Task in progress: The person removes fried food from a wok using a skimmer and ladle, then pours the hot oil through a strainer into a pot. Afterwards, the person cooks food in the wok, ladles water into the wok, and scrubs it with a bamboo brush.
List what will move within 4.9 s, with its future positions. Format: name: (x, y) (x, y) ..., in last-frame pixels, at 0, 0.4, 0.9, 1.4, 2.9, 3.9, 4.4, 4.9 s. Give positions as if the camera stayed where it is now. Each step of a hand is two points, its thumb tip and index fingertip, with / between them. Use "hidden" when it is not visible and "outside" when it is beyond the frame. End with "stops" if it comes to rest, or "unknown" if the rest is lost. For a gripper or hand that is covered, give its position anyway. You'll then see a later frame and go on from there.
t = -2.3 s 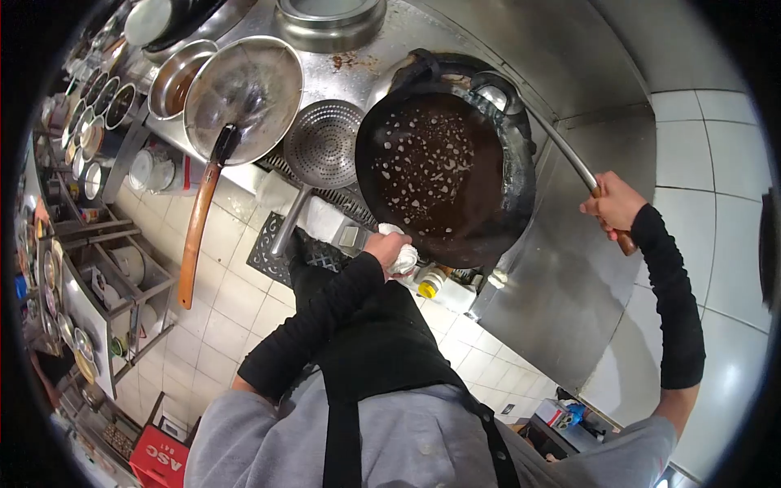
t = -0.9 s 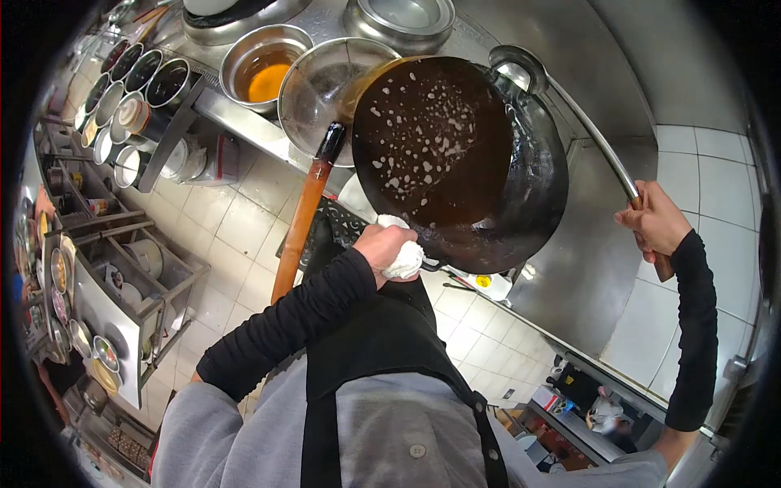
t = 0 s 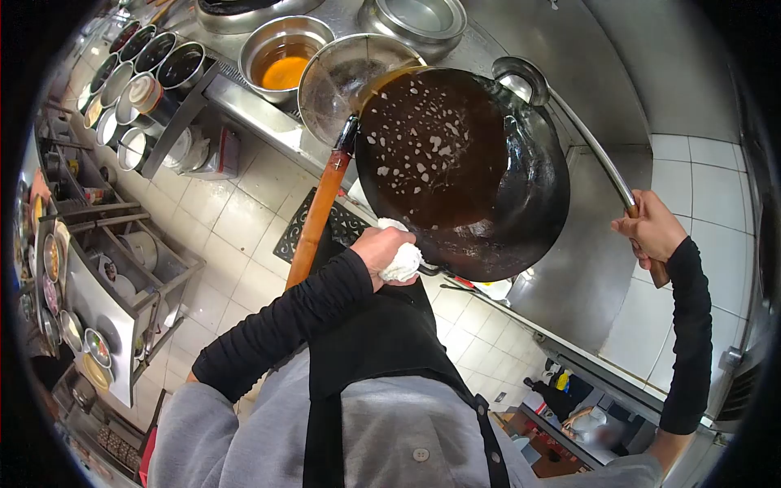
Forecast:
black wok: (461, 173) (459, 174) (460, 175) (465, 176) (487, 161) (492, 141) (513, 176) (523, 150)
long steel ladle: (586, 137) (585, 138) (586, 135) (591, 134) (599, 71) (605, 87) (560, 79) (472, 42)
white cloth: (399, 256) (394, 258) (392, 258) (395, 256) (392, 241) (446, 233) (486, 220) (478, 202)
left hand: (414, 238)/(414, 242) (410, 247)/(409, 252) (405, 240)/(403, 246) (411, 242)/(405, 244) (404, 220)/(407, 235) (466, 223)/(464, 225) (502, 216)/(487, 224) (493, 192)/(489, 202)
right hand: (618, 224)/(637, 221) (617, 226)/(637, 223) (619, 224)/(637, 217) (625, 222)/(643, 218) (676, 151)/(687, 133) (660, 177)/(664, 161) (564, 119)/(567, 122) (469, 60)/(470, 65)

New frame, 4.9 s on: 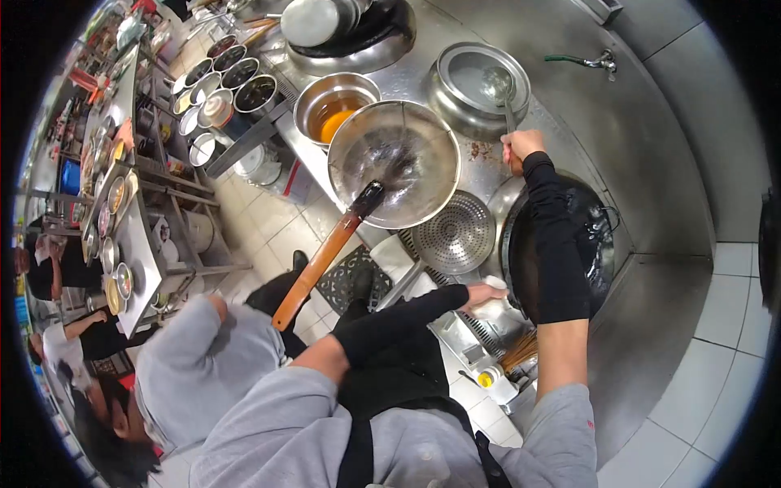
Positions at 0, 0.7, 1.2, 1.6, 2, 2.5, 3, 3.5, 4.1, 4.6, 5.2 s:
long steel ladle: (509, 120) (531, 254) (547, 376) (568, 365) (572, 166) (532, 161) (540, 185) (533, 173) (556, 244) (592, 353) (586, 395)
white cloth: (493, 296) (429, 292) (423, 296) stops
left hand: (507, 290)/(503, 300) (431, 315)/(417, 283) (306, 298)/(312, 300) (307, 239)/(310, 245) (364, 246)/(365, 247) (365, 237)/(369, 240) (361, 239)/(361, 238) (354, 238)/(353, 238) (247, 302)/(247, 305) outside unknown
right hand: (504, 140)/(505, 145) (547, 300)/(529, 283) (537, 401)/(533, 397) (522, 407)/(538, 402) (534, 217)/(547, 211) (500, 215)/(503, 217) (497, 255)/(500, 255) (498, 232)/(507, 230) (525, 304)/(534, 290) (549, 392)/(561, 379) (547, 423)/(559, 414)

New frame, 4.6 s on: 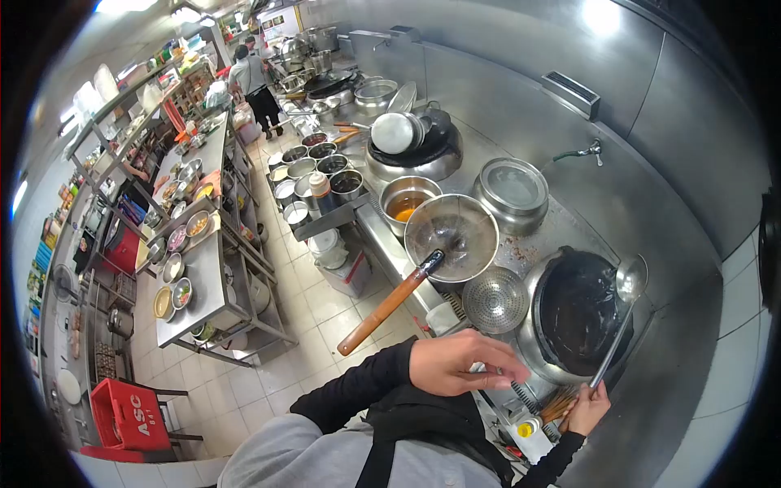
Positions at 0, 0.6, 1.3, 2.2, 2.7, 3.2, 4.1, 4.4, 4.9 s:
long steel ladle: (614, 339) (623, 392) (606, 410) (612, 412) (574, 372) (417, 184) (320, 136) (302, 140) (296, 145)
left hand: (507, 383)/(527, 373) outside/(565, 463) (553, 431)/(561, 423) (471, 392)/(484, 384) (402, 327)/(416, 323) (355, 316)/(361, 325) (308, 253)/(314, 254) (277, 278)/(280, 283) (266, 290)/(270, 295)
right hand: (586, 384)/(594, 374) (591, 428)/(601, 422) (569, 447)/(583, 439) (577, 447)/(584, 441) (552, 391)/(549, 390) (401, 238)/(415, 228) (319, 160)/(321, 155) (304, 157)/(306, 157) (298, 159)/(299, 161)

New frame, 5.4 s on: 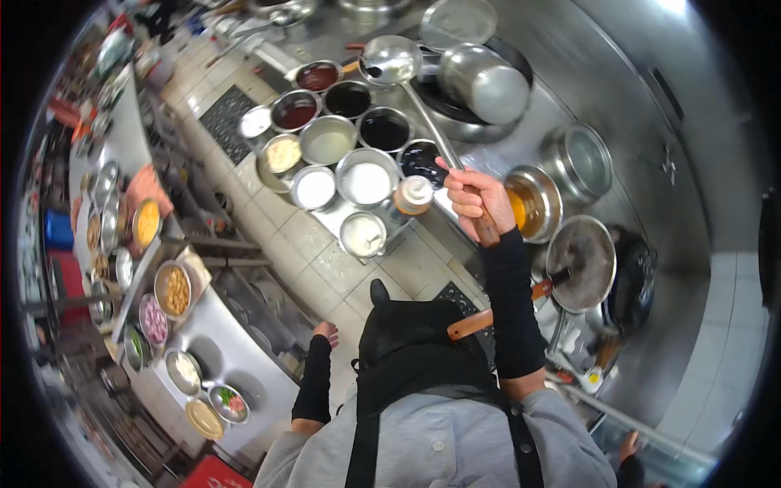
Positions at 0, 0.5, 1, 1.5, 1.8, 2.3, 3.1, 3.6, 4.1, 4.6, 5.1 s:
long steel ladle: (430, 122) (653, 291) (638, 340) (635, 337) (632, 332) (643, 337) (641, 335) (645, 343) (643, 335) (623, 383) (603, 375)
left hand: (330, 324)/(335, 325) (363, 328)/(362, 330) (420, 347)/(418, 348) (451, 334)/(447, 337) (479, 342)/(475, 340) (554, 374)/(548, 376) (559, 374)/(554, 379) (484, 371)/(483, 376) (485, 392)/(483, 394) (661, 433)/(659, 434) (669, 459)/(667, 459)
right hand: (462, 172)/(448, 164) (639, 327)/(638, 313) (629, 350)/(628, 352) (628, 347)/(628, 351) (621, 342)/(621, 344) (632, 353)/(632, 353) (635, 356)/(634, 355) (638, 358)/(638, 360) (630, 356)/(631, 355) (602, 402)/(607, 398) (580, 394)/(590, 390)

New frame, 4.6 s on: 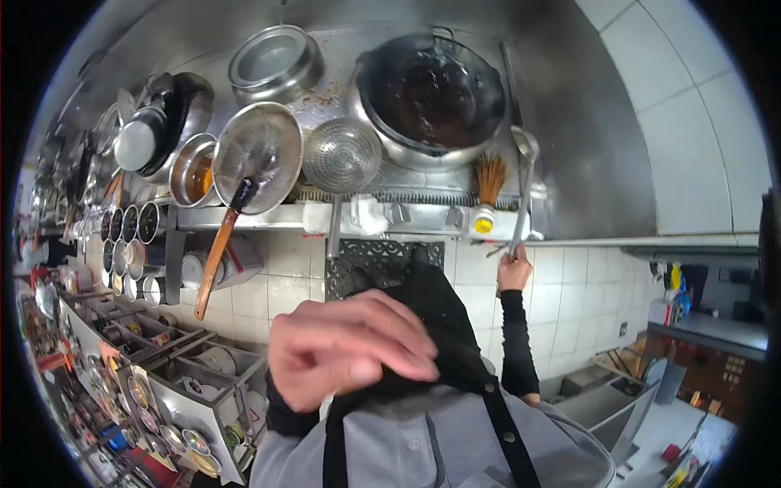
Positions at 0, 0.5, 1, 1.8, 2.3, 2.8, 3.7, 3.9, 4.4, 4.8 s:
long steel ladle: (524, 205) (506, 207) (512, 198) (511, 209) stops
steel bowl of white food pieces: (173, 438) (173, 438) (173, 438) (173, 438) (173, 438) (173, 438) (173, 438) (173, 438) (175, 438) (151, 408)
left hand: (379, 368)/(414, 361) (633, 423)/(631, 412) (521, 313)/(526, 304) (470, 322)/(467, 306) (400, 332)/(400, 318) (268, 389)/(279, 390) (160, 376)/(166, 373) (152, 408)/(152, 405) (172, 424)/(168, 419) (161, 402)/(159, 398)
right hand: (507, 255)/(517, 242) (497, 255)/(511, 240) (504, 230)/(504, 227) (444, 179)/(441, 169) (402, 306)/(391, 303) (285, 377)/(279, 374) (189, 359)/(187, 355) (193, 359)/(192, 354) (180, 375)/(179, 364) (214, 369)/(212, 359)

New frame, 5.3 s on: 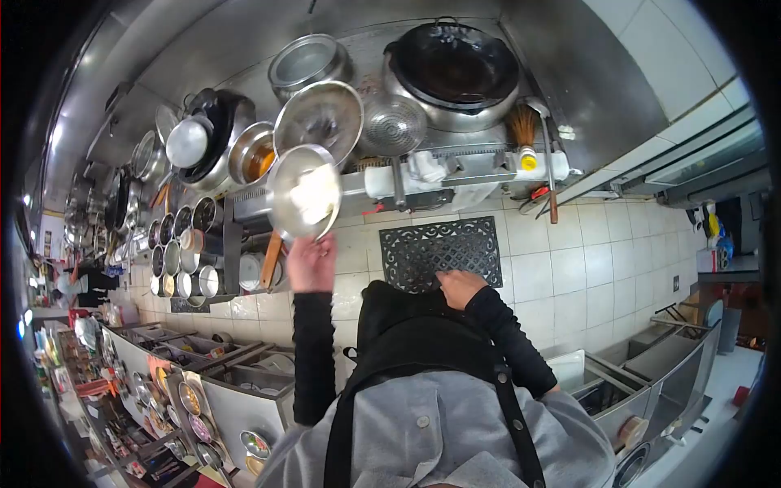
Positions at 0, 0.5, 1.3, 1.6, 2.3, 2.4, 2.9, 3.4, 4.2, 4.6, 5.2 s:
steel bowl of white food pieces: (305, 193) (394, 125) (389, 130) stops
left hand: (308, 236)/(314, 232) (398, 141)/(399, 140) (501, 163)/(502, 159) (515, 182)/(515, 178) (524, 190)/(525, 185) (524, 192)/(525, 188) (520, 206)/(520, 202) (529, 216)/(529, 211) (544, 208)/(541, 202) (551, 202)/(545, 193) (546, 199)/(544, 194)
right hand: (448, 287)/(444, 279) (516, 266)/(514, 259) (486, 108)/(482, 89) (487, 93)/(486, 94) (489, 101)/(489, 98) (488, 100)/(488, 96) (522, 193)/(520, 197) (536, 185)/(532, 200) (527, 178)/(524, 193) stops

